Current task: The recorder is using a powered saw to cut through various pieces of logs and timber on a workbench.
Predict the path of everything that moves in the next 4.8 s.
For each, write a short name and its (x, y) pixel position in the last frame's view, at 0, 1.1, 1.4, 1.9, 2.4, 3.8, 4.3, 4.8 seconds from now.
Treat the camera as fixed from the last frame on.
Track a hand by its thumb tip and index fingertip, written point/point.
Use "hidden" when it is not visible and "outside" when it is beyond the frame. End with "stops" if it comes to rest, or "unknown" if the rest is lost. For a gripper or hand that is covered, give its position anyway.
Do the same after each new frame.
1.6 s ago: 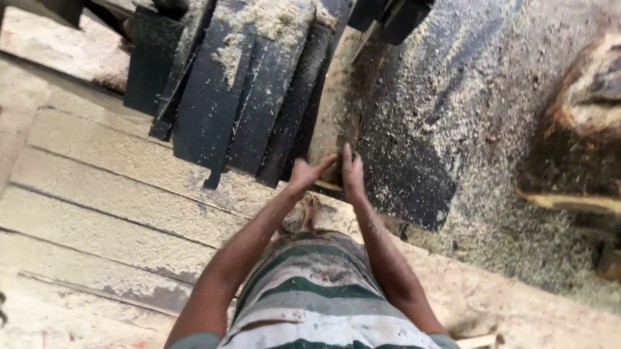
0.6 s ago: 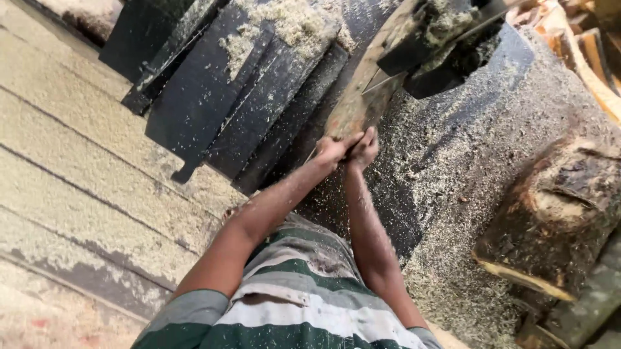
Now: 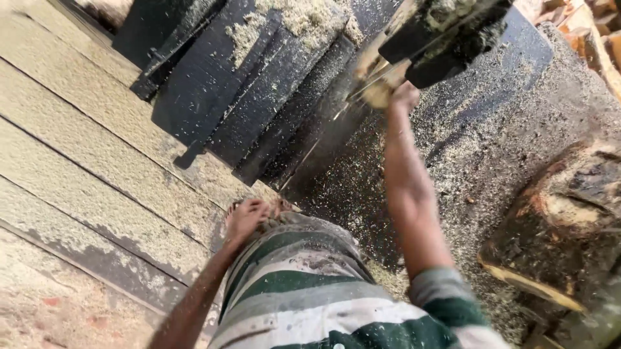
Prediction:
light brown bark log: (388, 63) (418, 57) (407, 119) (309, 184) (250, 208) (328, 91) (377, 73) (416, 40)
dark split log with orange patches: hidden (436, 75) (426, 139) (436, 186) stops
left hand: (267, 203)/(265, 203) (238, 226)/(235, 224) (230, 236)/(226, 231) (219, 254)/(216, 234) (190, 304)/(195, 281) (284, 147)/(280, 123) (267, 190)/(267, 168) (241, 199)/(240, 191)
right hand: (411, 84)/(401, 85) (345, 182)/(356, 175) (370, 156)/(396, 149) (257, 219)/(296, 218) (216, 275)/(237, 261) (315, 130)/(334, 121) (375, 97)/(389, 94) (361, 161)/(364, 165)

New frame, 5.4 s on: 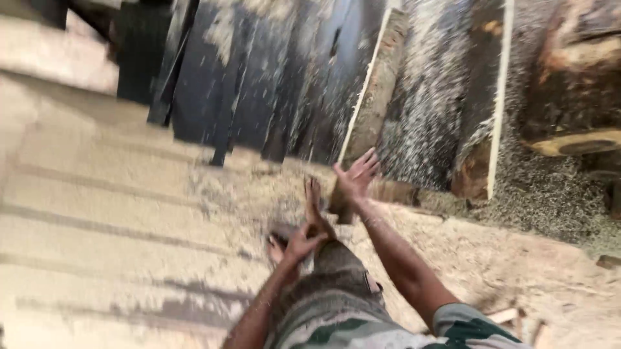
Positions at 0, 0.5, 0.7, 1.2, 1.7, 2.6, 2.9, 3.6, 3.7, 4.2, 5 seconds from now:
light brown bark log: (371, 111) (310, 145) (326, 78) (337, 73) (327, 80) hidden hidden hidden hidden hidden hidden
dark split log with orange patches: (483, 92) (483, 92) (483, 92) (483, 92) (483, 92) (483, 92) (508, 86) (411, 56) (407, 59) (348, 142) (331, 149)
left hand: (323, 232)/(315, 221) (288, 231)/(287, 231) (304, 172)/(301, 177) (308, 162)/(317, 176) (272, 207)/(276, 219) (419, 188)/(405, 187) (504, 189)/(490, 186) (400, 168)/(360, 137) (402, 166)/(357, 139) (336, 257)/(302, 218) (317, 273)/(300, 227)
right hand: (335, 161)/(375, 148) (293, 192)/(316, 170) (311, 132)/(335, 108) (318, 157)/(337, 132) (318, 131)/(336, 106) (519, 157)/(515, 163) (483, 141)/(474, 154) (379, 127)/(407, 123) (379, 127)/(409, 124) (339, 199)/(353, 193) (321, 223)/(338, 208)

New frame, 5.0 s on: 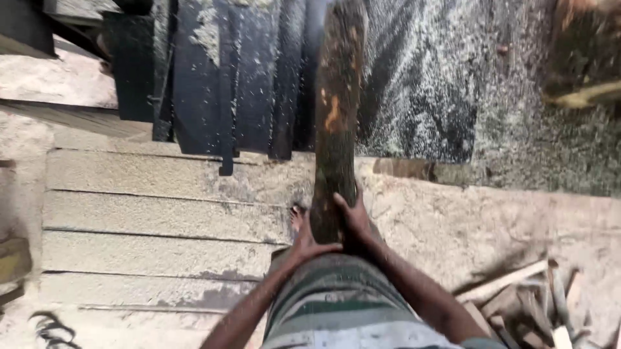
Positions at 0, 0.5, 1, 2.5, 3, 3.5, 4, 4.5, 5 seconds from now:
dark split log with orange patches: (338, 121) (339, 94) (343, 47) (369, 7) (369, 7) (358, 133) (312, 150) (325, 87) (340, 50)
left hand: (340, 248)/(317, 205) (347, 201)/(308, 161) (348, 132)/(311, 91) unknown
right hand: (337, 199)/(353, 181) (337, 151)/(357, 138) (345, 79)/(361, 78) (387, 108)/(418, 90) (421, 87)/(450, 79) (325, 184)/(366, 154) (286, 198)/(321, 170) (301, 152)/(341, 131) (317, 116)/(357, 94)

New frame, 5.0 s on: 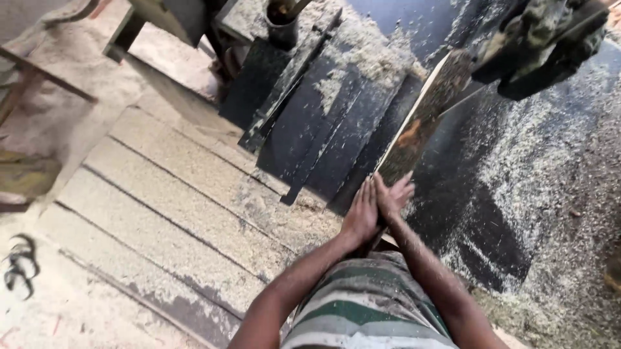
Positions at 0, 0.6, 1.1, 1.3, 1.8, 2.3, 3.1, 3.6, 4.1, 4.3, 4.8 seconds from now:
dark split log with orange patches: (415, 131) (392, 153) (402, 154) (409, 142) (409, 131) (408, 119) hidden hidden (496, 168) (482, 165) (466, 203)
narrow flat dark metal bar: (320, 141) (320, 141) (320, 141) (320, 141) (320, 141) (320, 141) (320, 141) (320, 141) (320, 129) (309, 132) (345, 194)
left hand: (389, 217)/(369, 184) (332, 249)/(337, 230) (343, 236)/(350, 220) (355, 216)/(363, 200) (374, 156)/(386, 141) (375, 150)/(373, 133) (283, 301)/(275, 294) (286, 265)/(280, 266) (284, 183)/(255, 171) (287, 186)/(280, 180) (311, 246)/(312, 258)
right hand: (373, 175)/(414, 172) (344, 225)/(380, 225) (359, 213)/(394, 213) (371, 193)/(405, 196) (414, 170)/(423, 163) (401, 229)/(421, 207) (405, 234)/(425, 209) (432, 225)/(438, 211) (485, 204)/(523, 209) (445, 226)/(481, 214) (405, 252)/(447, 252)

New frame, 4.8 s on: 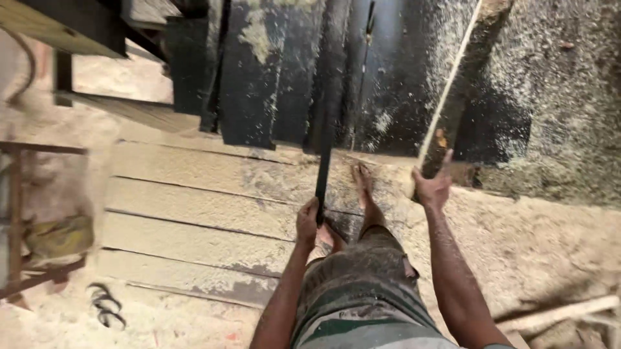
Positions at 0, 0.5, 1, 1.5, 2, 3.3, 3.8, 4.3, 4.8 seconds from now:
dark split log with orange patches: (460, 92) (364, 158) (350, 112) (350, 86) (356, 26) hidden hidden hidden hidden
narrow flat dark metal bar: (328, 136) (346, 103) hidden hidden hidden (296, 115) (257, 105) stops
left hand: (315, 198)/(321, 209) (321, 160)/(338, 169) (332, 230)/(337, 239) (335, 175)/(343, 192) (354, 86)/(357, 85) (297, 182)/(295, 181) (250, 182)/(271, 182) (319, 199)/(318, 207) (324, 211)/(319, 218)
right hand: (411, 169)/(456, 152) (348, 261)/(369, 232) (332, 195)/(353, 170) (358, 197)/(372, 178) (443, 201)/(452, 194) (391, 204)/(397, 192) (397, 214)/(405, 209) (442, 172)/(444, 161) (510, 79)/(523, 78)

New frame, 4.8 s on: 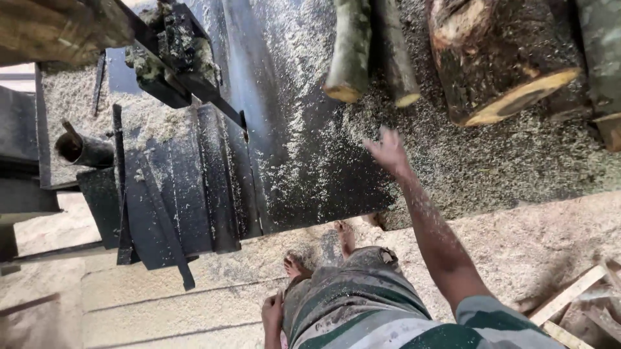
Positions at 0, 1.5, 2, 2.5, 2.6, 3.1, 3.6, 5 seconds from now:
knotty green log: (349, 47) (272, 220) (238, 225) (248, 193) (246, 184) (249, 148) (251, 157) (286, 86)
left hand: (280, 291)/(280, 298) (303, 250)/(305, 246) (285, 262)/(291, 263) (289, 231)/(278, 234) (285, 222)/(272, 228) (277, 176)/(265, 185) (287, 195)/(285, 207) (302, 245)/(298, 240)
right hand: (365, 140)/(381, 131) (299, 261)/(330, 233) (291, 271)/(305, 234) (291, 242)/(304, 206) (288, 231)/(301, 196) (277, 189)/(292, 158) (290, 179)/(301, 172) (288, 65)/(303, 57)

